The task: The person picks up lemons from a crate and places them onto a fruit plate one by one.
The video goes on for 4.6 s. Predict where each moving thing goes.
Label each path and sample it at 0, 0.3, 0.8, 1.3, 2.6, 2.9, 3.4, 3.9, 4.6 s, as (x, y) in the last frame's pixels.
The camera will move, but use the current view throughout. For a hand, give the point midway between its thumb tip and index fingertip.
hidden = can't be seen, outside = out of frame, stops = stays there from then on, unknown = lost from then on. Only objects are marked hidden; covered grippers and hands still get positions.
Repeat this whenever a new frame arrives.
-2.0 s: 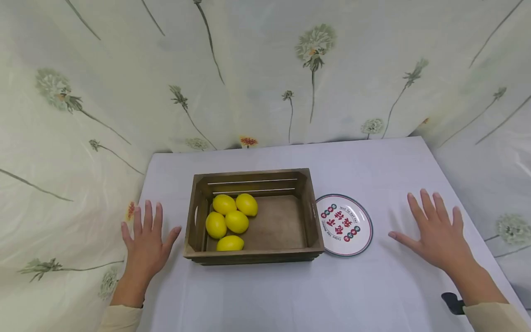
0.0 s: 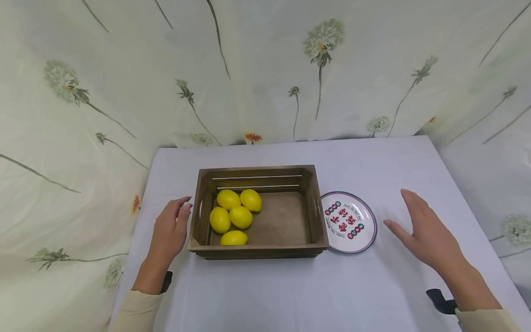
left hand: (202, 200) (209, 200) (211, 204) stops
right hand: (401, 205) (397, 203) (392, 199) (382, 194) (307, 183) (290, 188) (270, 198) (260, 201) (262, 203)

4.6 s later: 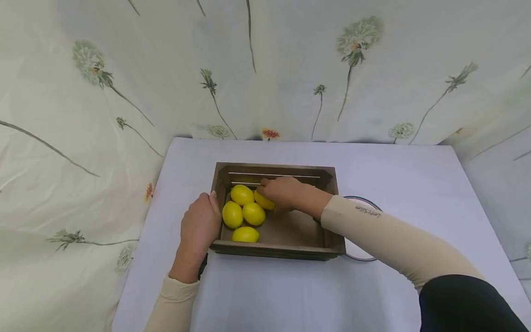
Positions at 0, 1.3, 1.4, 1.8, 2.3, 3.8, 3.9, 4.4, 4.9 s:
yellow lemon: (265, 198) (267, 202) (268, 201) (267, 201) (275, 200) (333, 222) (338, 223) (360, 215) (382, 204)
right hand: (277, 202) (275, 202) (275, 202) (276, 201) (283, 199) (338, 221) (343, 222) (365, 214) (386, 204)

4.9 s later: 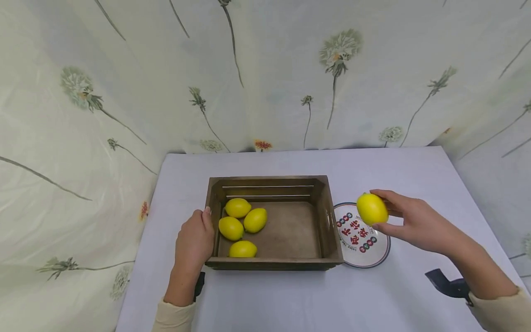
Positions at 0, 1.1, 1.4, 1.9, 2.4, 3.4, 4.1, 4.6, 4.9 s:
yellow lemon: (373, 209) (359, 221) (359, 221) (356, 220) stops
right hand: (378, 209) (365, 219) (365, 219) (364, 219) (366, 210) (303, 189) (269, 201) (259, 209) (260, 217)

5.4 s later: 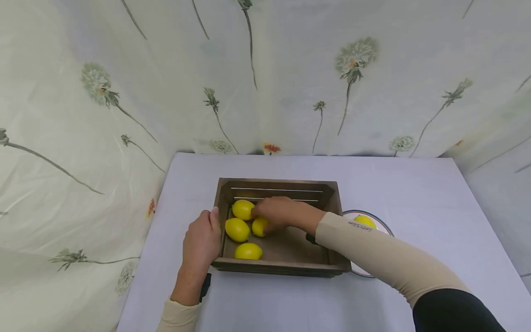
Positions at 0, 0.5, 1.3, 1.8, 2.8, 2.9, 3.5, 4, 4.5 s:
yellow lemon: (261, 226) (262, 227) (270, 226) (283, 222) (338, 224) (344, 224) (383, 235) (397, 239) (401, 241)
right hand: (268, 223) (273, 225) (279, 223) (292, 221) (343, 226) (349, 226) (386, 233) (399, 235) (404, 238)

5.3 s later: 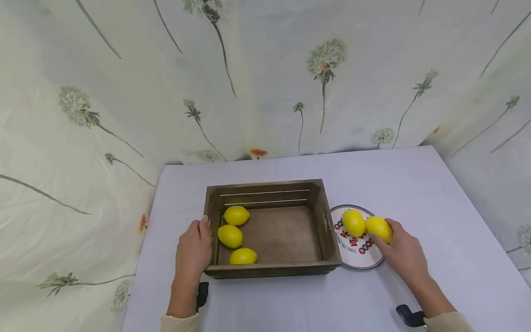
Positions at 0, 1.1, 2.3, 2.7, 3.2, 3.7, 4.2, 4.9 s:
yellow lemon: (379, 230) (374, 228) (365, 225) stops
right hand: (385, 227) (381, 217) (337, 189) (304, 208) (265, 231) (254, 247) (255, 252) (258, 253)

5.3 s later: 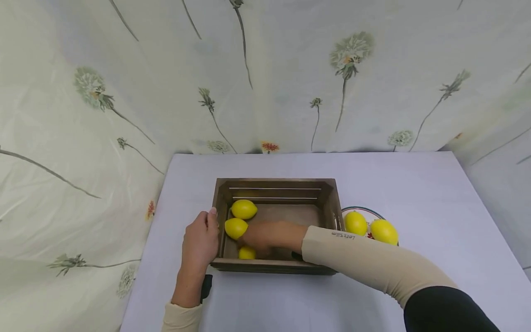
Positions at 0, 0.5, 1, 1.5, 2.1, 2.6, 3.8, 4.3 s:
yellow lemon: (247, 253) (250, 252) (254, 246) (264, 236) (276, 228) (290, 220) (346, 225) (365, 230)
right hand: (265, 249) (264, 247) (267, 243) (273, 235) (284, 226) (296, 219) (353, 226) (370, 232)

